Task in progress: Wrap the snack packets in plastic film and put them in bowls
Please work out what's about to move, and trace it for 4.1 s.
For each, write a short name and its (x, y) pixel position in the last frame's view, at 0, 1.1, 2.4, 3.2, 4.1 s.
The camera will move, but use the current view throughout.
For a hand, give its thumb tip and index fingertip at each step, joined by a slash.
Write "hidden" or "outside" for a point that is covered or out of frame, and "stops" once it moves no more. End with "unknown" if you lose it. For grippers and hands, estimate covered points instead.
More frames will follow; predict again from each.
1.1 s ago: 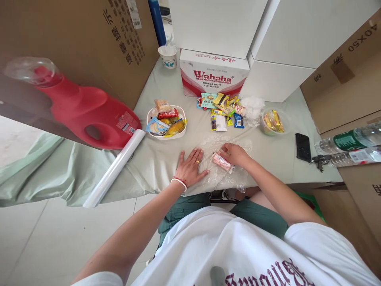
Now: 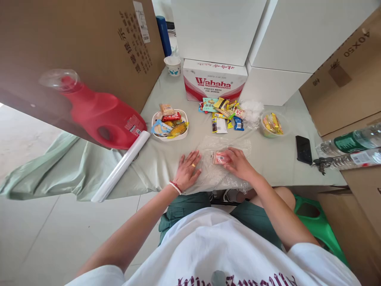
clear plastic film sheet: (223, 164) (228, 154) (244, 162) (224, 154) hidden
left hand: (200, 172)/(203, 157) (206, 155)/(209, 150) (224, 157)/(224, 158) (225, 171)/(228, 161) (193, 178)/(199, 168)
right hand: (226, 167)/(223, 153) (225, 144)/(226, 135) (226, 168)/(218, 166) (230, 150)/(228, 151) unknown

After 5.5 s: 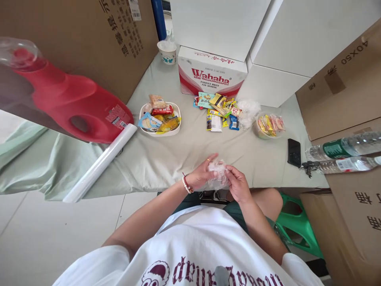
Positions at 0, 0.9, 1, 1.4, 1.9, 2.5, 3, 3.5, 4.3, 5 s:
clear plastic film sheet: (217, 173) (218, 164) (218, 164) (216, 164) (211, 169) (217, 169) (209, 168) (212, 167) (211, 167) (208, 171)
green-edged cracker packet: hidden hidden hidden hidden hidden hidden hidden hidden (225, 127) (212, 164)
left hand: (217, 171)/(217, 156) (197, 149)/(193, 154) (201, 152)/(199, 159) (202, 158)/(199, 161) (195, 165)/(190, 169) (203, 177)/(205, 167) (188, 138)/(187, 135) (199, 166)/(201, 154) (199, 166)/(200, 153) (189, 164)/(192, 150)
right hand: (226, 171)/(223, 169) (241, 177)/(236, 175) (237, 178)/(230, 176) (240, 176)/(236, 174) (225, 154)/(224, 154) (228, 145)/(228, 148) (230, 148)/(230, 151) (244, 122)/(243, 124) (226, 133)/(228, 132) (222, 144)/(221, 142)

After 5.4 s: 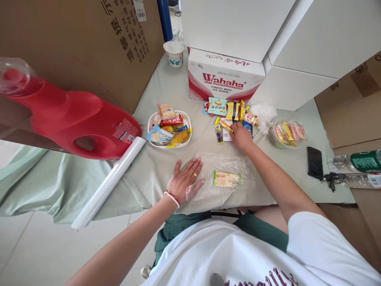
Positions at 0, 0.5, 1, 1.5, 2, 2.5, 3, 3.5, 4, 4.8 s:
clear plastic film sheet: (223, 179) (226, 185) (226, 184) (223, 182) (219, 184) (222, 181) (223, 183) (223, 187) stops
long yellow-orange snack stick: (225, 126) (237, 143) stops
teal snack packet: (217, 106) (217, 106) (217, 106) (217, 106) (217, 106) (217, 106) (217, 106) (217, 106) (217, 106) (234, 108)
clear pinkish-brown snack packet: hidden hidden (232, 108) (227, 127) (241, 128) stops
left hand: (203, 180)/(204, 163) (206, 184)/(204, 163) (206, 184)/(204, 162) (208, 189)/(202, 161) (207, 187)/(202, 162) (207, 188)/(203, 162) (205, 189)/(204, 164) (198, 216)/(204, 188) (197, 203)/(204, 185) (197, 204)/(204, 185)
right hand: (232, 132)/(231, 129) (240, 115)/(240, 114) (229, 114)/(236, 109) (234, 129)/(229, 125) (236, 199)/(231, 196) (227, 183)/(224, 179) (256, 181)/(253, 185) (245, 127)/(243, 125) (224, 126)/(221, 123) (208, 106)/(214, 105)

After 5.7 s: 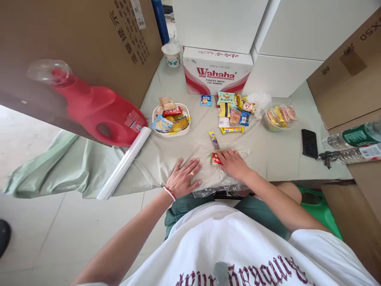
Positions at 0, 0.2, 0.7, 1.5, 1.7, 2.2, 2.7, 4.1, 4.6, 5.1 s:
clear plastic film sheet: (219, 168) (219, 168) (220, 169) (221, 160) (220, 162) (220, 158) (229, 162) (234, 139) (277, 111) (277, 102)
green-edged cracker packet: (224, 162) (224, 162) (224, 162) (224, 162) (224, 162) (224, 162) (224, 158) (233, 138) (277, 110) (277, 102)
left hand: (200, 182)/(203, 164) (201, 181)/(203, 163) (191, 189)/(202, 171) (195, 162)/(198, 158) (196, 164)/(196, 151) (207, 153)/(201, 147) (216, 156)/(218, 157) (185, 167)/(187, 163) stops
right hand: (220, 166)/(216, 155) (221, 166)/(218, 155) (227, 183)/(222, 163) (240, 148)/(235, 143) (221, 150)/(212, 150) (213, 139)/(215, 145) (217, 174)/(209, 167) (237, 137)/(235, 136) (289, 100)/(287, 103) unknown

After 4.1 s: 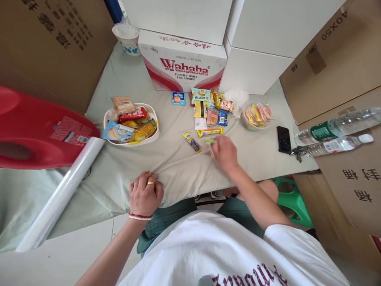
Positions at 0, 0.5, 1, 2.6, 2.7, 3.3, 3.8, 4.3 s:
clear plastic film sheet: (211, 145) (255, 111) (254, 102) (221, 138) (215, 152) (214, 166) (266, 120) (254, 110)
clear plastic film sheet: hidden hidden hidden (207, 165) (205, 166) (191, 171) (179, 175) (165, 189)
green-edged cracker packet: (211, 143) (254, 110) (254, 102) (220, 142) (214, 157) (214, 168) (267, 117) (263, 117)
red snack packet: hidden hidden hidden (225, 132) (219, 144) (214, 159) (263, 122) hidden
left hand: (157, 182)/(159, 177) (156, 183)/(158, 177) (156, 182)/(158, 177) (219, 170)/(208, 150) (219, 166)/(215, 152) (217, 169)/(209, 161) (186, 175)/(185, 170) (170, 186)/(168, 184)
right hand: (215, 142)/(213, 141) (266, 100)/(264, 102) unknown

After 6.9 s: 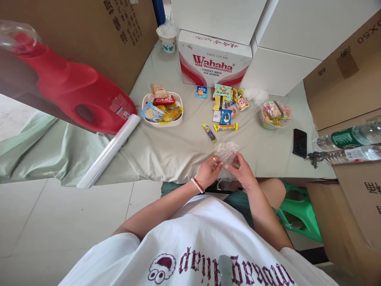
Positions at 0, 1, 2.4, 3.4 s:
clear plastic film sheet: (226, 156) (219, 165) (208, 155) (219, 158)
left hand: (224, 162)/(223, 165) (199, 147)/(197, 154) (178, 136)/(176, 138) (204, 164)/(204, 150)
right hand: (227, 163)/(231, 154) (229, 174)/(230, 162) (230, 143)/(231, 147) (232, 131)/(235, 130)

